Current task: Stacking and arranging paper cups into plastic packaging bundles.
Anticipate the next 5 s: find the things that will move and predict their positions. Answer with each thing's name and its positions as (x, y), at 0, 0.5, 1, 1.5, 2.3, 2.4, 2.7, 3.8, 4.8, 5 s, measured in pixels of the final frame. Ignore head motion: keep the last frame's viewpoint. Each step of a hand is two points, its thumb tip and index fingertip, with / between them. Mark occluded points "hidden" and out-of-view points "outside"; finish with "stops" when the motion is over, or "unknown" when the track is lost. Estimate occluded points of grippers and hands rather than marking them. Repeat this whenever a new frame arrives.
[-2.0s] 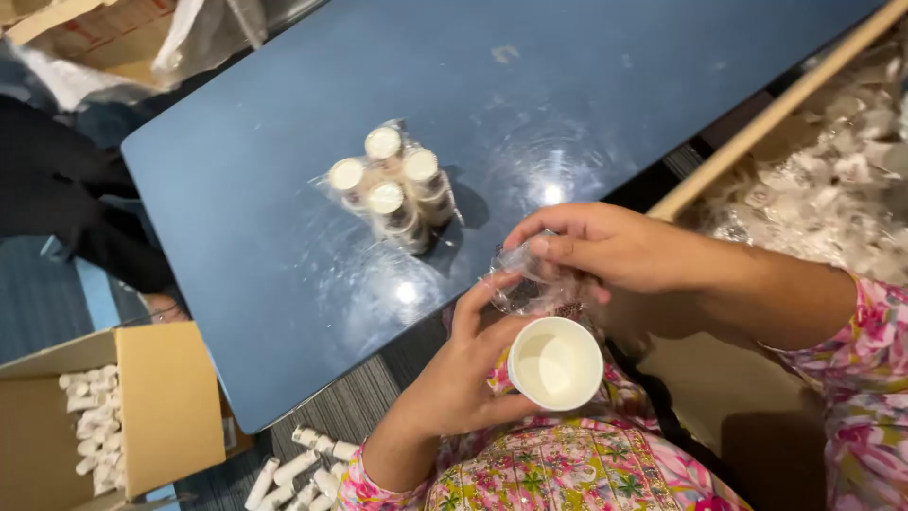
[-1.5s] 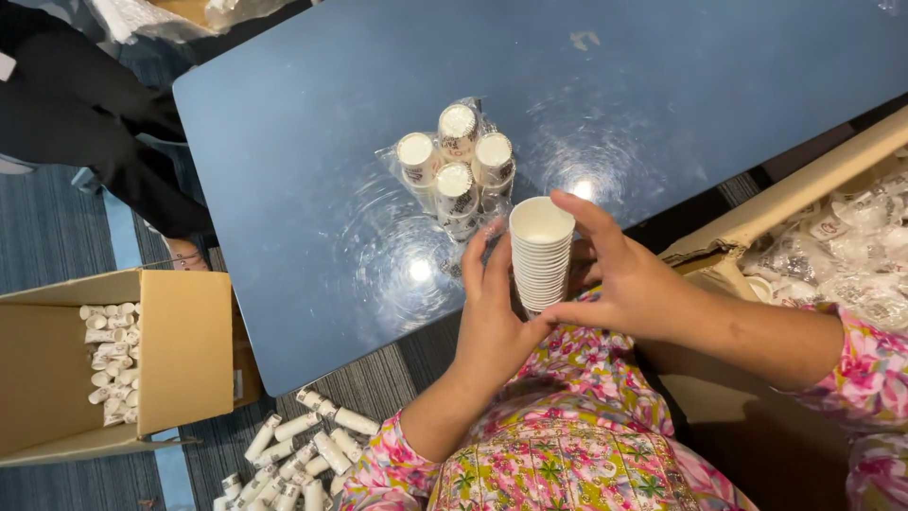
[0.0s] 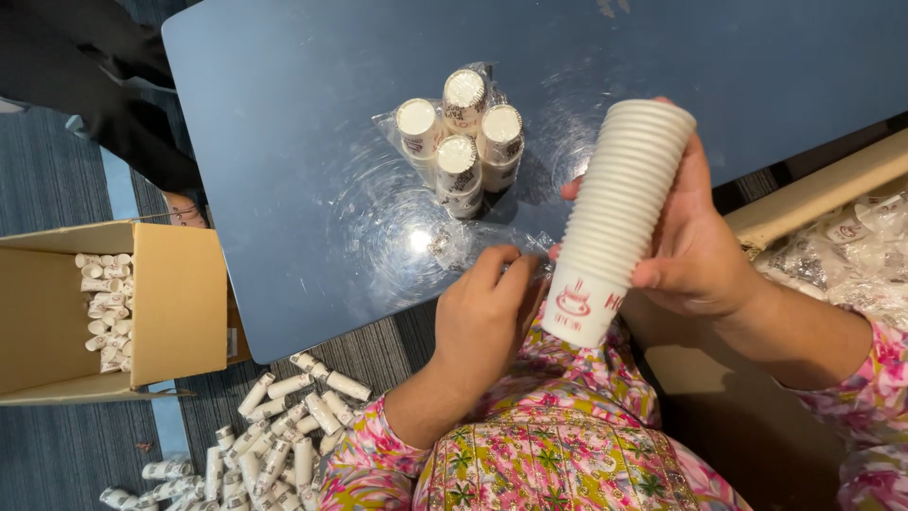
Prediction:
tall stack of paper cups: (619, 220) (651, 167) (623, 234) (584, 248) (572, 292) (579, 298) (566, 297) (531, 283) (537, 275) (548, 269)
clear plastic sleeve: (504, 244) (531, 253) (512, 273) (508, 280) (562, 295) (568, 298) (556, 298) (528, 286) (537, 269) (548, 272)
left hand: (542, 286)/(532, 258) (544, 296)/(536, 275) (557, 298)/(491, 219) (564, 302)/(481, 217) (574, 327)/(576, 254) (579, 335)/(587, 268) (574, 332)/(566, 271) (535, 315)/(537, 295) (549, 299)/(507, 245) (541, 288)/(526, 261)
right hand: (636, 265)/(653, 108) (611, 237)/(773, 125) (589, 298)/(715, 185) (604, 312)/(637, 233) (582, 259)/(570, 181) (577, 278)/(550, 198) (587, 288)/(567, 215) (569, 315)/(561, 292) (584, 258)/(587, 249) (590, 259)/(588, 250)

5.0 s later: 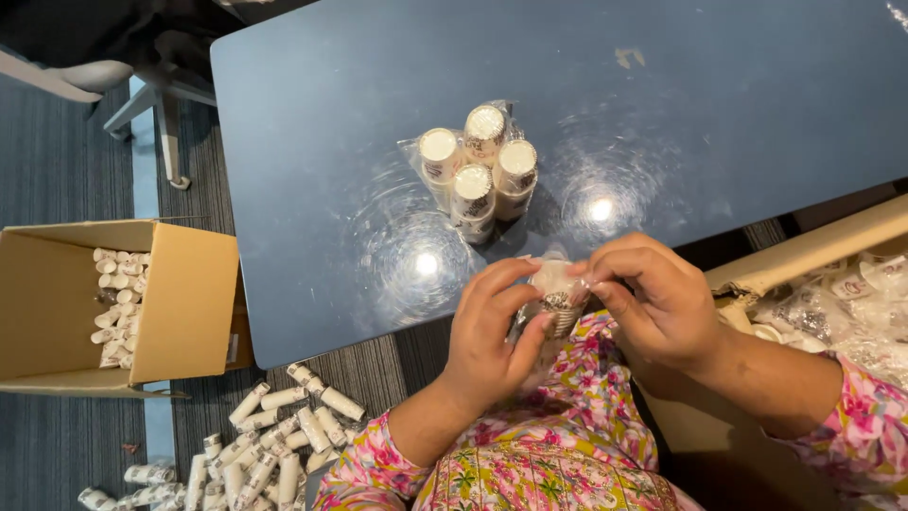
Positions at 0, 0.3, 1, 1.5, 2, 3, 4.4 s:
tall stack of paper cups: (556, 298) (597, 348) (575, 282) (578, 282) (567, 330) (415, 228) (426, 214)
clear plastic sleeve: (556, 301) (597, 348) (570, 275) (575, 284) (564, 340) (415, 230) (426, 217)
left hand: (549, 316)/(535, 290) (593, 343)/(560, 289) (532, 278)/(519, 243) (556, 293)/(538, 253) (579, 303)/(563, 273) (443, 261)/(387, 207) (461, 252)/(420, 163)
right hand: (597, 290)/(595, 281) (609, 287)/(611, 273) (558, 321)/(586, 280) (577, 297)/(605, 255) (599, 237)/(586, 207) (569, 216)/(554, 203) (503, 241)/(506, 149)

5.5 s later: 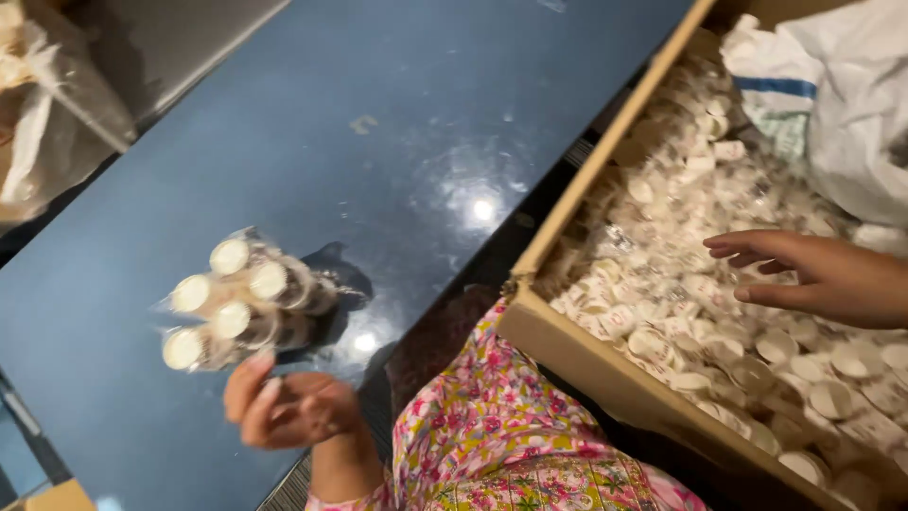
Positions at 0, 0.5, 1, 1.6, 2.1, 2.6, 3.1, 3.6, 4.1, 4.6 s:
short stack of paper cups: hidden (652, 236) (653, 233) (726, 238) (700, 268) (695, 273) (713, 274) (695, 264) (715, 269) (707, 254)
white printed paper cup: hidden hidden hidden hidden hidden hidden (710, 253) (720, 228) (716, 257) hidden
left hand: (308, 400)/(271, 391) (666, 241)/(665, 201) (648, 243)/(639, 201) (733, 281)/(711, 212) (693, 294)/(705, 237) (690, 300)/(701, 242) (707, 307)/(728, 237) (689, 293)/(700, 214) (706, 298)/(728, 214) (693, 281)/(715, 229)
right hand: (728, 292)/(705, 238) (709, 312)/(699, 298) (698, 315)/(717, 300) (765, 272)/(755, 219) (705, 290)/(709, 293) (756, 254)/(757, 241) (708, 270)/(703, 260) (759, 248)/(745, 229) (756, 279)/(736, 264) (644, 327)/(643, 312)

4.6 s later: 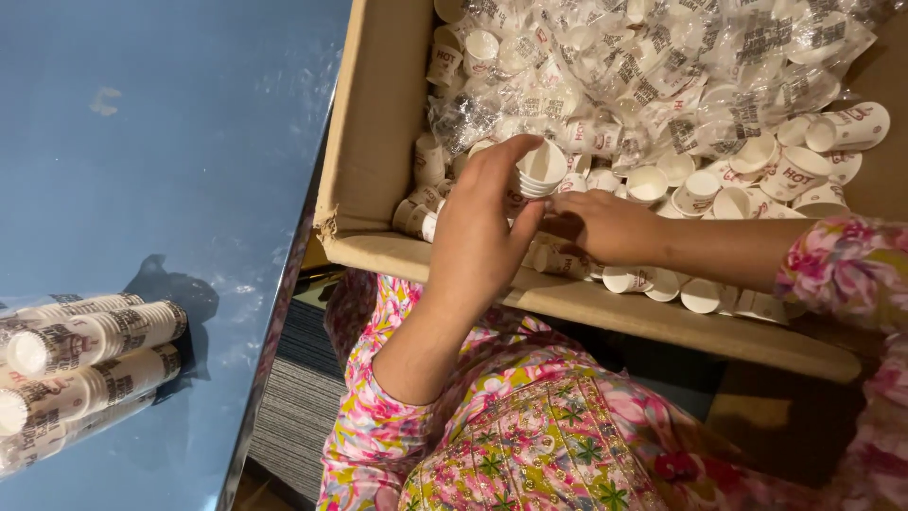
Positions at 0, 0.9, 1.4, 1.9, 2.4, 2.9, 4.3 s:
short stack of paper cups: (539, 169) (548, 195) (549, 182) (536, 169) (541, 177) (544, 170) (564, 199)
white printed paper cup: hidden (578, 170) (554, 168) hidden hidden hidden hidden
white printed paper cup: hidden hidden hidden hidden (609, 116) (551, 153) hidden
left hand: (539, 205)/(533, 139) (562, 229)/(531, 144) (563, 217)/(539, 118) (546, 204)/(533, 128) (550, 211)/(504, 106) (557, 217)/(533, 123) (580, 232)/(530, 152)
right hand: (558, 244)/(555, 226) (593, 192)/(566, 119) (575, 194)/(561, 165) (572, 233)/(556, 218) (641, 90)/(637, 73) (584, 122)/(566, 105) (572, 234)/(546, 165)

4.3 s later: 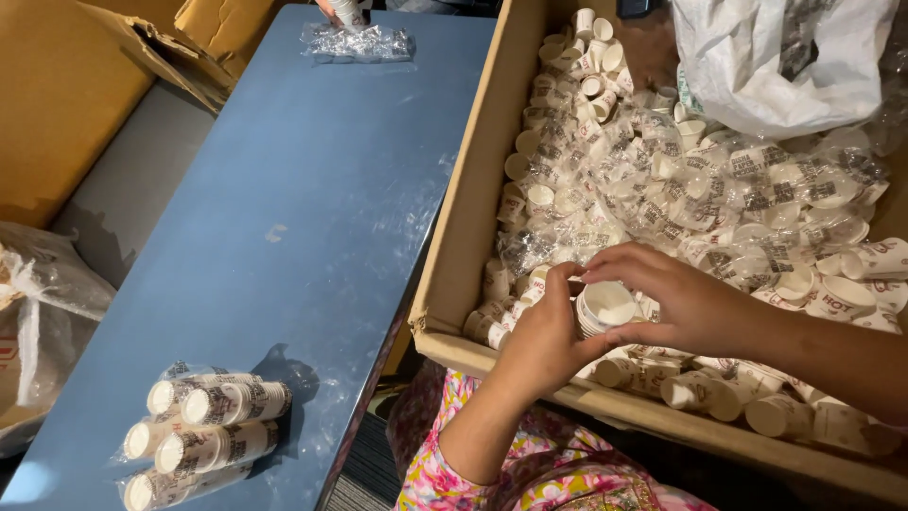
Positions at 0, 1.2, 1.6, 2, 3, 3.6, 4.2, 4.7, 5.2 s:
short stack of paper cups: (604, 309) (595, 305) (584, 299) (583, 299) (577, 298) stops
white printed paper cup: hidden hidden (612, 271) (594, 288) hidden hidden hidden hidden hidden
white printed paper cup: hidden hidden hidden hidden (620, 296) (614, 246) (582, 284) hidden hidden
left hand: (621, 339)/(575, 270) (613, 325)/(596, 270) (616, 320)/(561, 253) (602, 321)/(577, 244) (595, 312)/(574, 265) (600, 312)/(553, 250) (595, 307)/(574, 252) (596, 313)/(575, 260) (598, 307)/(539, 231)
right hand: (613, 340)/(588, 281) (617, 373)/(618, 367) (633, 288)/(607, 246) (629, 322)/(596, 297) (638, 312)/(639, 307) (635, 265)/(630, 258) (614, 262)/(595, 248) (597, 346)/(589, 337) (619, 257)/(616, 214)

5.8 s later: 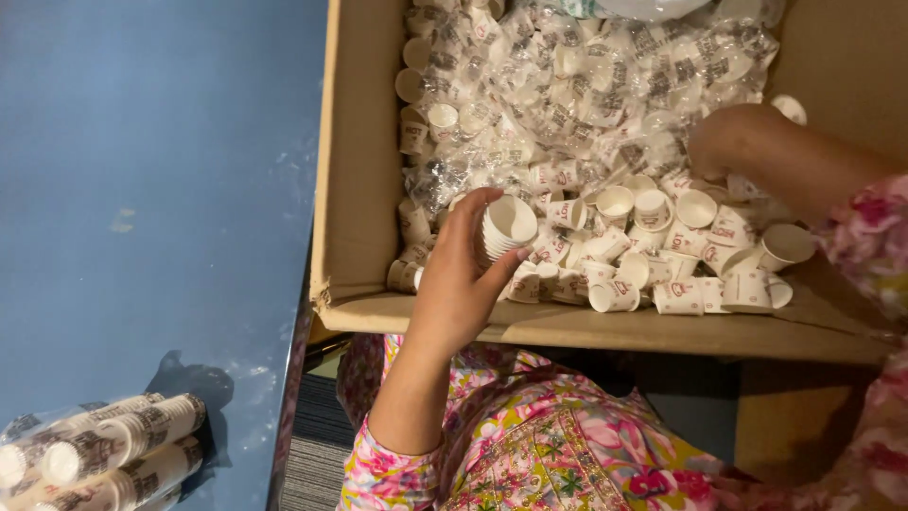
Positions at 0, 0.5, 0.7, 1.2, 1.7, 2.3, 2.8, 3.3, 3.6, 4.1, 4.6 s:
short stack of paper cups: (508, 229) (514, 218) (517, 218) (519, 217) (503, 210) (492, 211) (484, 214) (498, 226) (499, 224) (481, 193) (506, 231)
white printed paper cup: hidden hidden hidden hidden (524, 167) (495, 200) hidden hidden hidden hidden hidden
white printed paper cup: hidden hidden hidden hidden hidden hidden (541, 167) (501, 217) hidden hidden hidden
white printed paper cup: hidden hidden hidden hidden hidden hidden hidden hidden hidden (504, 139) (517, 226)
left hand: (524, 252)/(494, 193) (531, 240)/(502, 182) (531, 238)/(501, 179) (533, 239)/(501, 175) (522, 231)/(486, 175) (510, 239)/(472, 167) (505, 240)/(461, 172) (511, 264)/(484, 181) (514, 258)/(491, 181) (504, 235)/(468, 155) (530, 253)/(453, 176)
right hand: (695, 179)/(713, 172) (682, 183)/(697, 189) (673, 177)/(686, 188) (587, 147)/(572, 144) (543, 207)/(520, 175) (533, 196)/(506, 167) (564, 164)/(538, 157) (547, 205)/(513, 177) (567, 248)/(547, 229) (520, 150)/(504, 109) (537, 254)/(498, 193)

